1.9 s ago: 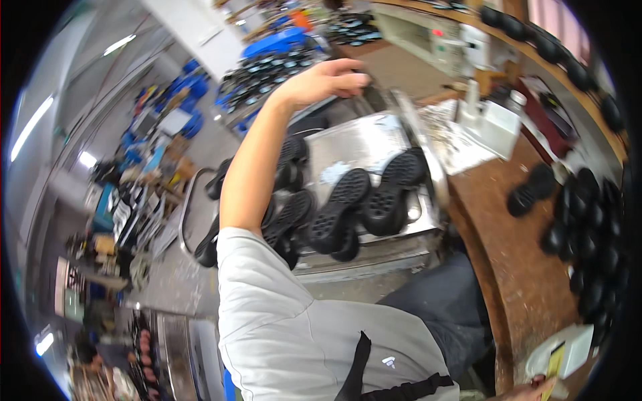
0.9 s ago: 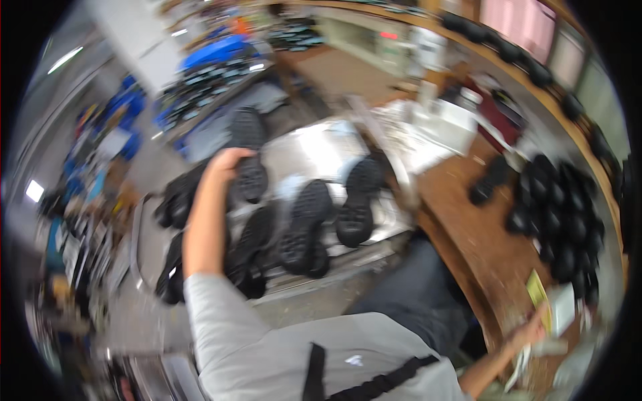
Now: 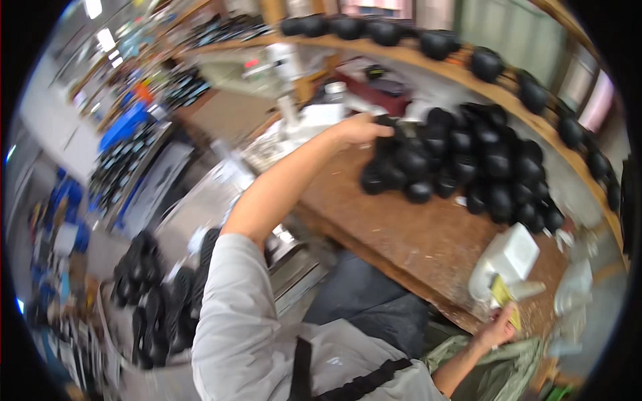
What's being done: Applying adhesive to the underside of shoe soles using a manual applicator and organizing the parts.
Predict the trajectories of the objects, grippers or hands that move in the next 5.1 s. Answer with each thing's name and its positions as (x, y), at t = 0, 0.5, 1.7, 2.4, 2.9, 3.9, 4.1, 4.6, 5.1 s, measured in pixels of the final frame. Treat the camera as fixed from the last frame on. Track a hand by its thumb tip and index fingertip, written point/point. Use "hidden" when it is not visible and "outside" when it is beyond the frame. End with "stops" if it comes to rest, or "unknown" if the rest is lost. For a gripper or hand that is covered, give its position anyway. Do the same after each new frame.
yellow glue brush: (505, 301) (512, 288) (507, 286) stops
stack of black shoe soles: (136, 269) (136, 269) (136, 269) (136, 269) (148, 264) (141, 223) (205, 200) (444, 138) (432, 141)
left hand: (390, 132)/(386, 129) (139, 209)/(141, 196) (344, 304)/(337, 289) (120, 279)/(128, 278) (129, 273)/(138, 275) (123, 216)/(137, 217) (153, 176)/(178, 178) (421, 100)/(430, 103) (397, 108)/(404, 111)
right hand: (511, 309)/(505, 308) (518, 287)/(520, 284) (404, 238)/(404, 243) (219, 212)/(224, 210) (160, 236)/(174, 245) (139, 175)/(133, 190) (224, 145)/(211, 163) (499, 123)/(494, 130) (498, 130)/(502, 133)

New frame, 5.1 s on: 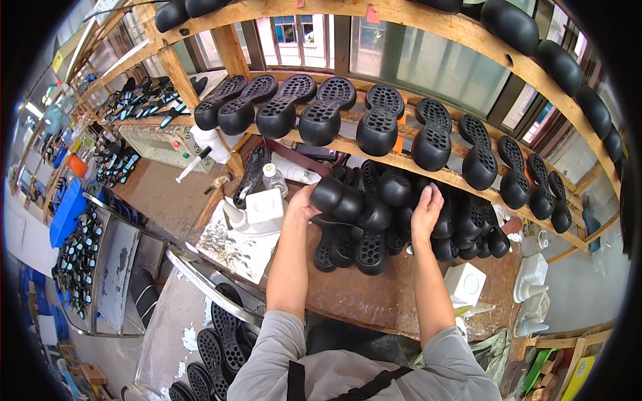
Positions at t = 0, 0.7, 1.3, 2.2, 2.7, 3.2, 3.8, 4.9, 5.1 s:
yellow glue brush: (455, 311) (455, 311) (455, 311) (455, 311) (454, 307) (448, 338) (448, 324) (449, 321) (454, 323)
stack of black shoe soles: (359, 198) (346, 224) stops
black shoe sole: hidden (330, 267) (383, 285) (365, 324) (395, 317) (401, 320) stops
left hand: (319, 182)/(327, 183) (342, 274)/(330, 254) (278, 290)/(249, 284) (343, 346)/(338, 297) (391, 345)/(371, 312) (397, 353)/(380, 324) (398, 352)/(385, 321) (396, 355)/(383, 331) (394, 356)/(378, 330)
right hand: (426, 192)/(430, 187) (366, 297)/(383, 278) (399, 319)/(408, 298) (389, 342)/(412, 317) (452, 307)/(459, 305) (445, 341)/(449, 332) (450, 324)/(450, 322) (449, 320)/(449, 319) (458, 321)/(455, 322)

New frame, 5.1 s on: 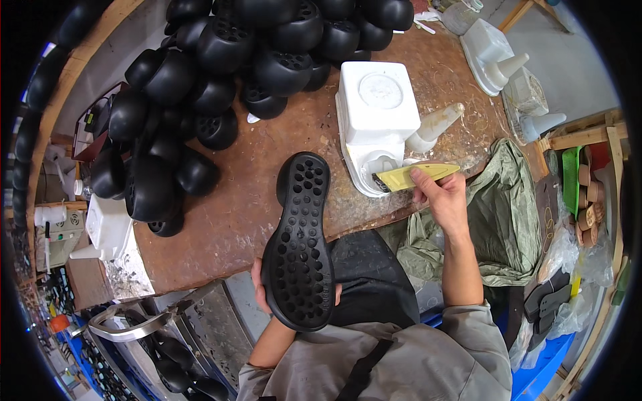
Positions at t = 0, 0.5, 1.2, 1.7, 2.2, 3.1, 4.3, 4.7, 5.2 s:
yellow glue brush: (413, 176) (405, 178) (430, 225) (422, 258) (407, 307) (357, 362) (406, 177) (402, 179) (418, 215)
black shoe sole: (300, 241) (302, 239) (321, 262) (327, 292) (323, 300) (312, 315) (281, 230) (281, 221) (286, 231)
left hand: (340, 289)/(261, 280) (347, 289)/(273, 272) (347, 322)/(280, 289) (327, 376)/(269, 322) (308, 389)/(276, 315) (263, 381)/(304, 308) (327, 272)/(239, 250) (319, 272)/(232, 260) (320, 313)/(266, 254)
right hand: (418, 170)/(414, 175) (404, 178)/(402, 172) (441, 224)/(437, 206) (435, 261)/(428, 239) (410, 314)/(414, 294) (349, 366)/(355, 357) (406, 178)/(405, 170) (401, 180)/(401, 173) (420, 209)/(417, 206)

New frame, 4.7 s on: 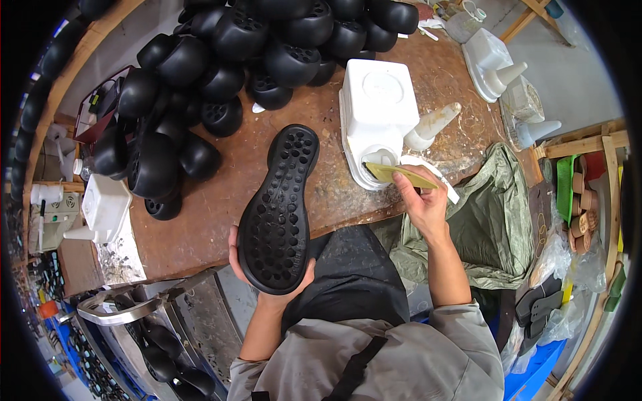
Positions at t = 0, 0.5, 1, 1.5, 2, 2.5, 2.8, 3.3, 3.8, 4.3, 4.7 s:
yellow glue brush: (399, 175) (414, 207) (357, 293) (318, 381) outside outside outside outside (346, 309) (284, 332) (308, 357)
black shoe sole: (280, 209) (286, 214) (308, 260) (294, 301) (302, 334) (320, 354) (323, 353) (332, 351) (266, 315) (275, 347) (268, 343)
left hand: (314, 262)/(229, 244) (315, 299)/(265, 237) (219, 321)/(300, 277) (221, 342)/(235, 308) (240, 348)/(247, 299) (333, 379)/(251, 356) (336, 380)/(257, 352) (338, 377)/(269, 348) (223, 325)/(248, 254) (197, 328)/(251, 253) (194, 329)/(258, 248)
right hand: (398, 176)/(399, 169) (416, 201)/(413, 198) (353, 296)/(356, 278) (314, 380)/(311, 374) outside/(313, 398) outside outside outside (349, 315)/(346, 299) (284, 332)/(275, 324) (308, 356)/(299, 349)

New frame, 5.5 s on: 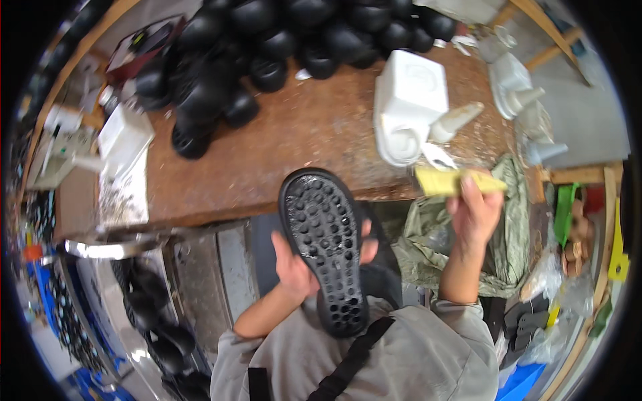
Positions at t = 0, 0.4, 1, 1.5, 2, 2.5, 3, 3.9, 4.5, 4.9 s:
yellow glue brush: (456, 181) (425, 157) (436, 170) (420, 177) (413, 253) (399, 298) (376, 345) (360, 358) (361, 324) (388, 252)
black shoe sole: (326, 249) (337, 219) (339, 201) (369, 210) (354, 209) (324, 207) (312, 231) (357, 262) (333, 301) (338, 256)
left hand: (274, 233)/(347, 214) (317, 224)/(352, 216) (316, 202)/(352, 202) (334, 216)/(386, 220) (322, 233)/(363, 210) (285, 226)/(350, 206) (270, 225)/(332, 207) (328, 240)/(371, 245) (343, 248)/(373, 250) (322, 235)/(361, 246)
right hand: (459, 185)/(453, 182) (425, 157)/(426, 151) (440, 164)/(437, 163) (416, 183)/(418, 168) (408, 255)/(414, 241) (392, 302)/(401, 288) (373, 346)/(380, 335) (365, 364)/(354, 353) (357, 332)/(342, 333) (393, 267)/(384, 255)

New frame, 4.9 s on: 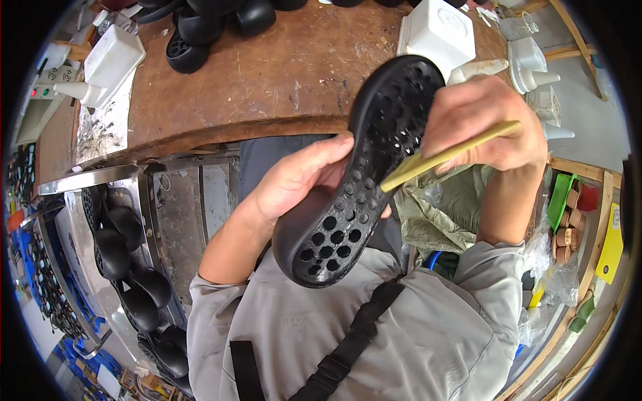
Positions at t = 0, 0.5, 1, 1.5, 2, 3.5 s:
yellow glue brush: (446, 156) (470, 155) (398, 119) (446, 92) (465, 67) (442, 77)
black shoe sole: (363, 172) (362, 120) (340, 128) (288, 124) (144, 271) (64, 215)
left hand: (354, 137)/(397, 160) (314, 108)/(361, 108) (306, 111)/(357, 120) (292, 212)/(259, 134) (134, 336)/(133, 237) (102, 148)/(93, 125)
right hand: (453, 176)/(440, 161) (476, 161)/(473, 140) (405, 121)/(408, 104) (455, 93)/(451, 89) (477, 70)/(469, 69) (453, 78)/(451, 67)

